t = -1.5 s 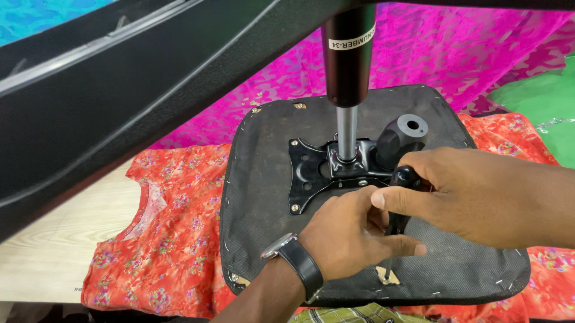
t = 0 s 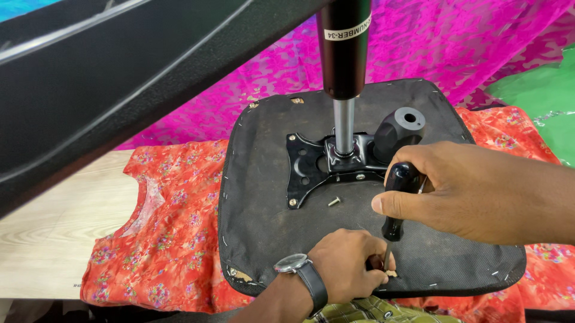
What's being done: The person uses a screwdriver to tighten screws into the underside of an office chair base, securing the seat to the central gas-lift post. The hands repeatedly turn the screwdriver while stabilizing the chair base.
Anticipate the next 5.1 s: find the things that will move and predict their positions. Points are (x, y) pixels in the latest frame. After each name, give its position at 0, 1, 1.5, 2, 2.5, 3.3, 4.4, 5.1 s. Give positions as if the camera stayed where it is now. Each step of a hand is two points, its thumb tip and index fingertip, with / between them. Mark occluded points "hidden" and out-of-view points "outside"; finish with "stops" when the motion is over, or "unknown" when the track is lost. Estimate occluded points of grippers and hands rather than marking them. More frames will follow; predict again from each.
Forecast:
black-handled screwdriver: (394, 223) (403, 233) (404, 222) (416, 234) (405, 230) stops
left hand: (384, 279)/(385, 274) (397, 285)/(376, 273) (380, 281)/(385, 276) (395, 280)/(383, 271) (388, 280)/(382, 277) (389, 282)/(381, 277) (397, 290)/(370, 271) (389, 282)/(382, 264)
right hand: (381, 206)/(409, 211) (406, 221)/(419, 200) (429, 220)/(402, 191) (414, 218)/(422, 203) (394, 210)/(433, 197) (410, 207)/(452, 201) (395, 205)/(473, 203) (421, 220)/(398, 197)

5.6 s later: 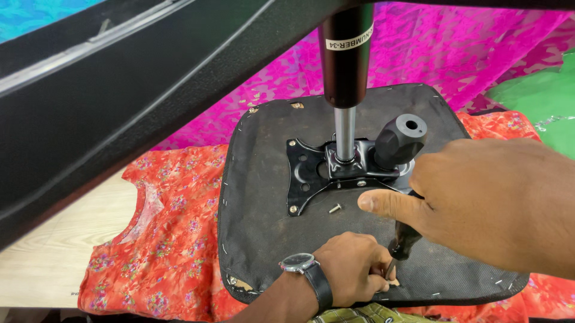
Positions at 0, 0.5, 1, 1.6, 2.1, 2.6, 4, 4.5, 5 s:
black-handled screwdriver: (404, 240) (411, 238) (414, 239) (399, 234) (418, 245) (401, 245) (406, 236) (405, 235) (418, 239)
left hand: (384, 284)/(386, 282) (392, 287)/(373, 281) (393, 286)/(370, 282) (395, 294)/(364, 275) (381, 292)/(378, 282) (396, 293)/(373, 282) (384, 292)/(384, 281) (396, 287)/(375, 283) (382, 289)/(387, 285)
right hand: (379, 205)/(469, 229) (397, 184)/(462, 222) (412, 221)/(439, 204) (402, 219)/(422, 191) (447, 246)/(412, 221) (390, 236)/(428, 215) (427, 240)/(402, 217) (397, 217)/(423, 205) (422, 238)/(407, 209)

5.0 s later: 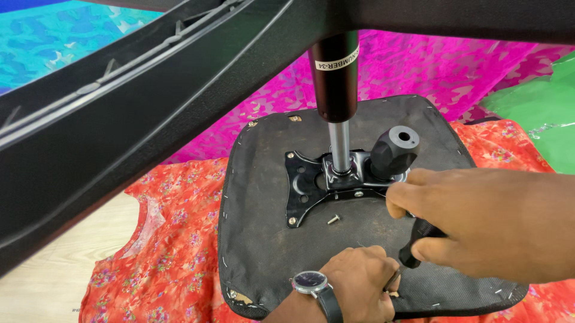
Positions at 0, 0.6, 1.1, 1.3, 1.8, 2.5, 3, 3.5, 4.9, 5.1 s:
black-handled screwdriver: (414, 249) (400, 241) (411, 239) (402, 242) (409, 240) (395, 236) (395, 239) (396, 246) (395, 246) (400, 250)
left hand: (382, 299)/(387, 295) (389, 301)/(381, 296) (392, 295)/(371, 292) (389, 293)/(374, 292) (385, 294)/(368, 283) (387, 302)/(368, 284) (392, 292)/(376, 293) (383, 291)/(368, 295) (392, 292)/(376, 286) (389, 293)/(370, 288)
right hand: (418, 248)/(403, 220) (402, 220)/(420, 205) (440, 232)/(416, 213) (438, 226)/(413, 210) (435, 244)/(411, 221) (410, 234)/(411, 200) (407, 218)/(421, 202) (443, 242)/(405, 225) (389, 235)/(426, 210) (397, 233)/(457, 216)

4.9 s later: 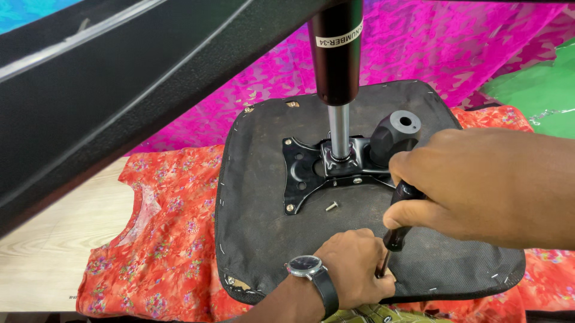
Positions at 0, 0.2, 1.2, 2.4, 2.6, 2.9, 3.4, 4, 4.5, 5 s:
left hand: (391, 280)/(375, 274) (389, 281)/(370, 276) (381, 290)/(376, 279) (381, 286)/(380, 281) (381, 286)/(372, 278) (392, 284)/(370, 282) (386, 276)/(364, 282) (384, 285)/(375, 280) (383, 283)/(379, 279) (385, 284)/(374, 281)
right hand: (391, 223)/(429, 198) (399, 220)/(461, 203) (398, 218)/(428, 201) (431, 222)/(394, 204) (405, 229)/(422, 200) (391, 217)/(472, 219) (406, 235)/(419, 216) (389, 232)/(441, 210) (380, 221)/(384, 219) (389, 190)/(437, 201)

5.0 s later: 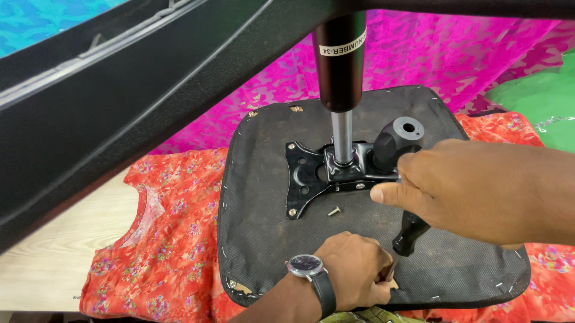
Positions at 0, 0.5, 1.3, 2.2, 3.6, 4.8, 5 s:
black-handled screwdriver: (409, 235) (411, 233) (395, 235) (388, 247) (400, 232) (410, 239) (411, 240)
right hand: (392, 194)/(440, 206) (404, 194)/(451, 202) (385, 207)/(417, 208) (406, 244)/(387, 223) (403, 209)/(426, 203) (387, 196)/(468, 206) (398, 204)/(443, 220)

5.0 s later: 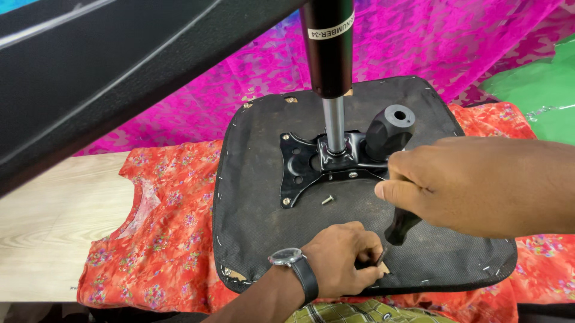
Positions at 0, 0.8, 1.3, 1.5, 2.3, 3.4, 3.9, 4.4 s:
black-handled screwdriver: (401, 225) (400, 218) (390, 225) (396, 227) (393, 226) (395, 231) (382, 224) (392, 232)
left hand: (381, 276)/(369, 264) (381, 274)/(370, 265) (373, 275)/(380, 272) (375, 277)/(375, 272) (373, 276)/(368, 277) (371, 279)/(383, 272) (382, 277)/(374, 272) (376, 282)/(381, 272)
right hand: (388, 190)/(432, 206) (386, 178)/(456, 192) (402, 213)/(402, 190) (401, 214)/(406, 194) (402, 215)/(405, 196) (396, 223)/(402, 199) (384, 231)/(416, 227) (398, 223)/(414, 204)

